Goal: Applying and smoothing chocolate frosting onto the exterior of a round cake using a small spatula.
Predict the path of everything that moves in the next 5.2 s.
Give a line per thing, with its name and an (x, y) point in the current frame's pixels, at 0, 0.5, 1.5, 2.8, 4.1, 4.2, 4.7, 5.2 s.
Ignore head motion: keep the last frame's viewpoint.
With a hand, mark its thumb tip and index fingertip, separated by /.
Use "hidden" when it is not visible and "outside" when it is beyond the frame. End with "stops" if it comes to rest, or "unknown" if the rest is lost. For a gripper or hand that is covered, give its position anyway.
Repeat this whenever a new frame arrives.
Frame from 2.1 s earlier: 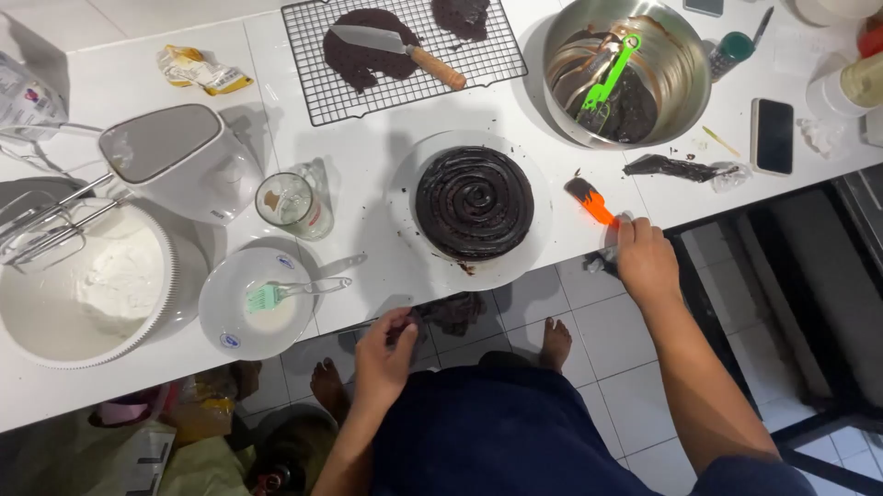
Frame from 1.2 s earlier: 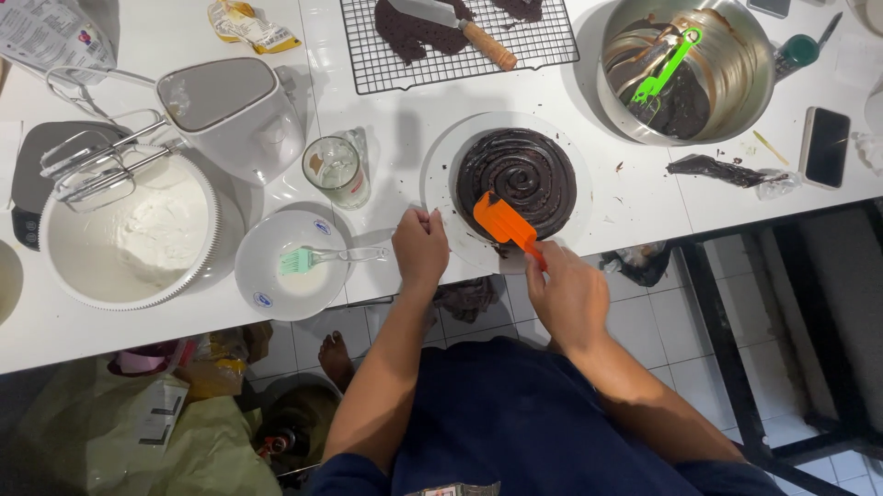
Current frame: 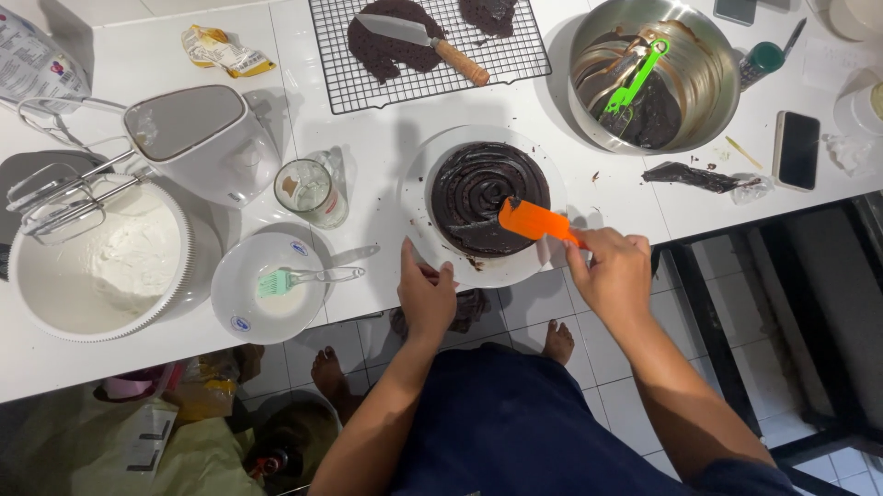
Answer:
orange spatula: (549, 226) (548, 166) (544, 174) (529, 207) (528, 195) (524, 208) (521, 252) (502, 157)
left hand: (445, 265)/(407, 242) (422, 253)/(396, 216) (417, 242)/(407, 240) (407, 305)/(400, 297) (409, 325)/(400, 314) (407, 326)/(397, 315) (405, 331)/(395, 320) (394, 341)/(385, 330)
right hand: (569, 243)/(571, 238) (570, 174)/(572, 168) (567, 193)/(566, 190) (558, 204)/(548, 208) (557, 204)/(553, 207) (551, 218)/(546, 220) (550, 248)/(543, 256) (531, 163)/(527, 163)

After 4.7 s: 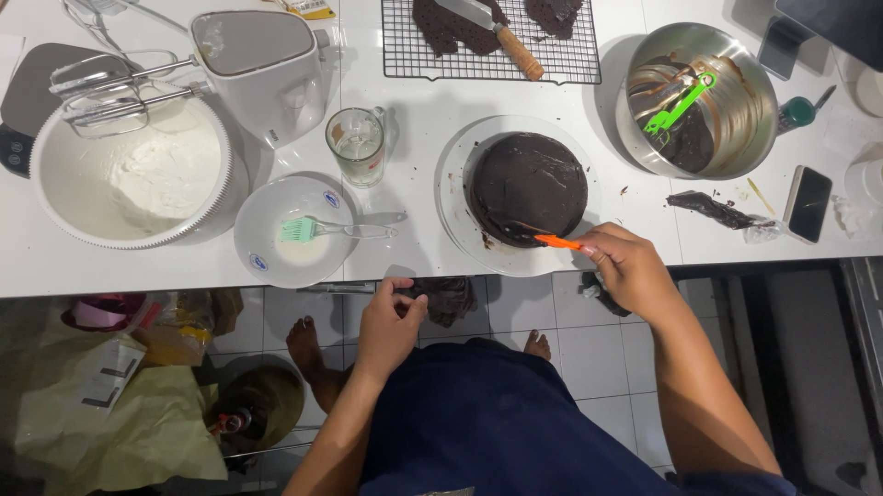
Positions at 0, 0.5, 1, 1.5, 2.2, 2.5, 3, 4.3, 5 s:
orange spatula: (552, 240) (547, 146) (516, 168) (517, 196) (562, 215) (568, 144) (559, 155) (586, 185) (561, 229)
left hand: (423, 297)/(413, 286) (411, 304)/(402, 293) (406, 304)/(395, 293) (413, 305)/(402, 295) (436, 274)/(427, 265) (436, 274)/(427, 266) (434, 269)/(425, 260) (449, 218)/(447, 224) (447, 219)/(449, 228)
right hand: (582, 240)/(573, 247) (574, 158)/(570, 157) (544, 172)/(539, 173) (551, 183)/(547, 190) (592, 185)/(583, 196) (610, 136)/(606, 141) (596, 145)/(595, 156) (628, 197)/(620, 202) (590, 260)/(587, 259)

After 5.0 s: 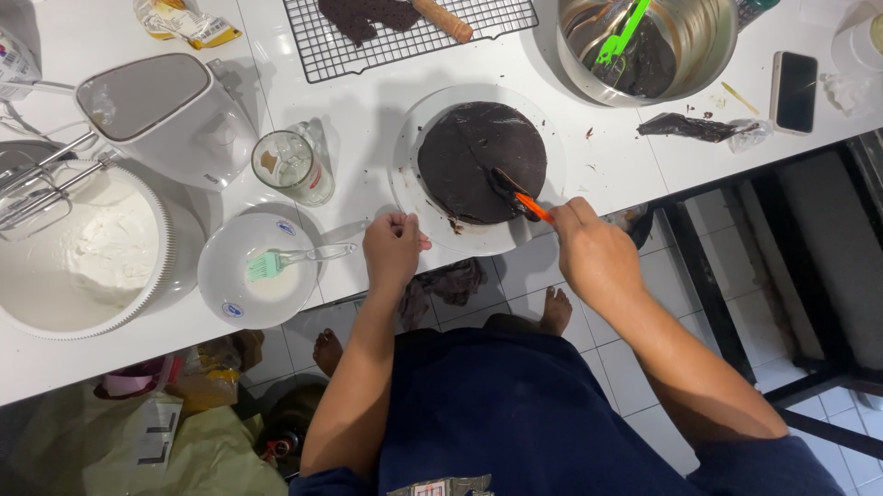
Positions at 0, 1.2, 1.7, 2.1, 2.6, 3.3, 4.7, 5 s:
orange spatula: (524, 201) (588, 113) (519, 32) (461, 50) (422, 75) (454, 44) (408, 194) (418, 137)
left hand: (411, 219)/(416, 226) (420, 250)/(422, 247) (432, 241)/(434, 240) (426, 258)/(430, 257) stops
right hand: (562, 226)/(559, 225) (618, 105)/(629, 93) outside (475, 2)/outside (419, 56)/(434, 37) (474, 9)/outside (428, 208)/(421, 202) (438, 128)/(453, 113)

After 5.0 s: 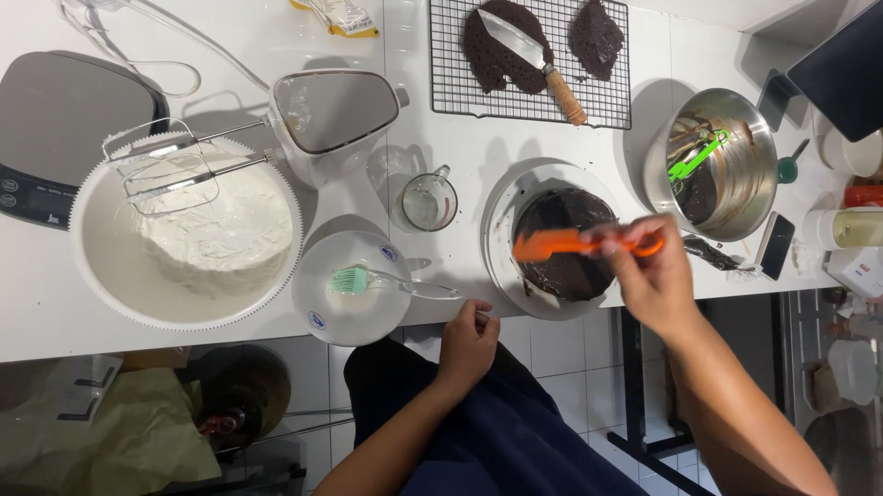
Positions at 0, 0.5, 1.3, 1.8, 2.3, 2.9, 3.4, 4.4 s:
orange spatula: (571, 242) (567, 188) (555, 303) (598, 195) (580, 168) (521, 220) (549, 300) (577, 216)
left hand: (493, 316)/(489, 310) (487, 318)/(484, 312) (491, 319)/(485, 310) (485, 318)/(479, 311) (479, 325)/(477, 318) (468, 329)/(466, 321) (482, 335)/(477, 326) (500, 390)/(488, 379)
right hand: (595, 244)/(616, 241) (573, 180)/(593, 177) (569, 308)/(571, 309) (624, 176)/(643, 177) (595, 141)/(610, 141) (531, 215)/(550, 214) (560, 312)/(565, 309) (568, 195)/(591, 191)

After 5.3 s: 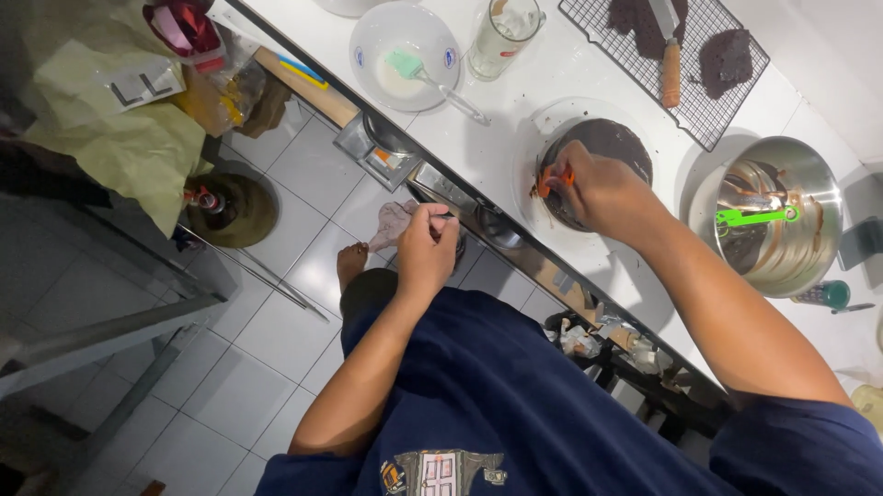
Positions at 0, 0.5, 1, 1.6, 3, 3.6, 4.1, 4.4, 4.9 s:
orange spatula: (546, 182) (574, 228) (614, 149) (548, 150) (740, 215) (703, 253) (684, 233) (663, 250) (664, 244)
left hand: (451, 222)/(448, 215) (460, 226)/(455, 220) (453, 221)/(450, 215) (442, 218)/(437, 212) (496, 227)/(491, 219) (507, 172)/(500, 169) (512, 150)/(507, 142) (517, 130)/(515, 121) (520, 145)/(514, 126)
right hand: (550, 181)/(562, 174) (587, 243)/(595, 240) (651, 141)/(665, 137) (549, 141)/(570, 137) (775, 221)/(760, 215) (674, 291)/(683, 268) (650, 228)/(644, 233) (628, 242)/(606, 251) (623, 246)/(601, 243)

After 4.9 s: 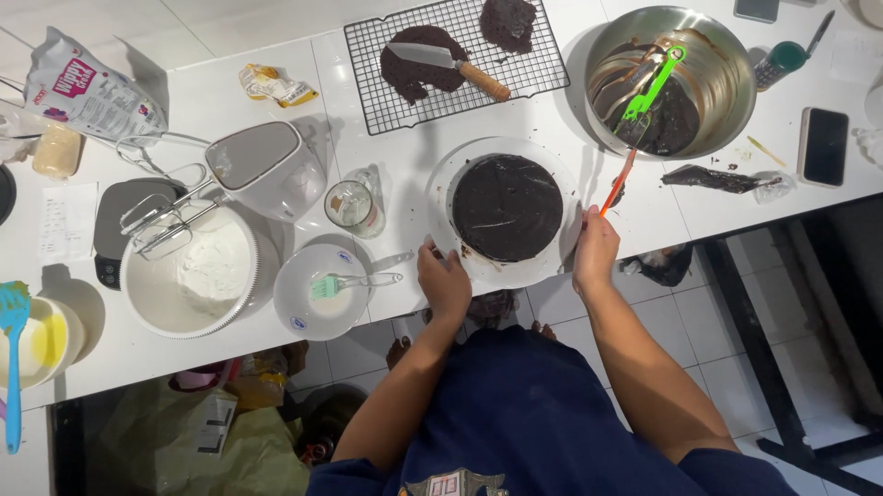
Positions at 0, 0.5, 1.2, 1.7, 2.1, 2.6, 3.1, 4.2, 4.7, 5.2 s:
orange spatula: (620, 182) (558, 159) (571, 189) (492, 142) (506, 161) (524, 215) (496, 170) (483, 202) (515, 212) (503, 157)
round chocolate cake on a white plate: (506, 208) (458, 177) (470, 201) stops
left hand: (448, 252)/(432, 243) (432, 243)/(405, 237) (430, 256)/(421, 257) (432, 284)/(421, 274) (428, 297)/(416, 290) (436, 291)/(428, 286) (433, 293)/(424, 285) (427, 291)/(418, 285) (431, 283)/(420, 276) (427, 295)/(418, 290)
right hand: (594, 214)/(578, 226) (525, 187)/(528, 198) (567, 223)/(563, 222) (537, 132)/(514, 126) (548, 149)/(536, 147) (570, 223)/(557, 216) (536, 180)/(528, 174) (524, 208)/(515, 206) (558, 222)/(545, 217) (544, 154)/(541, 157)

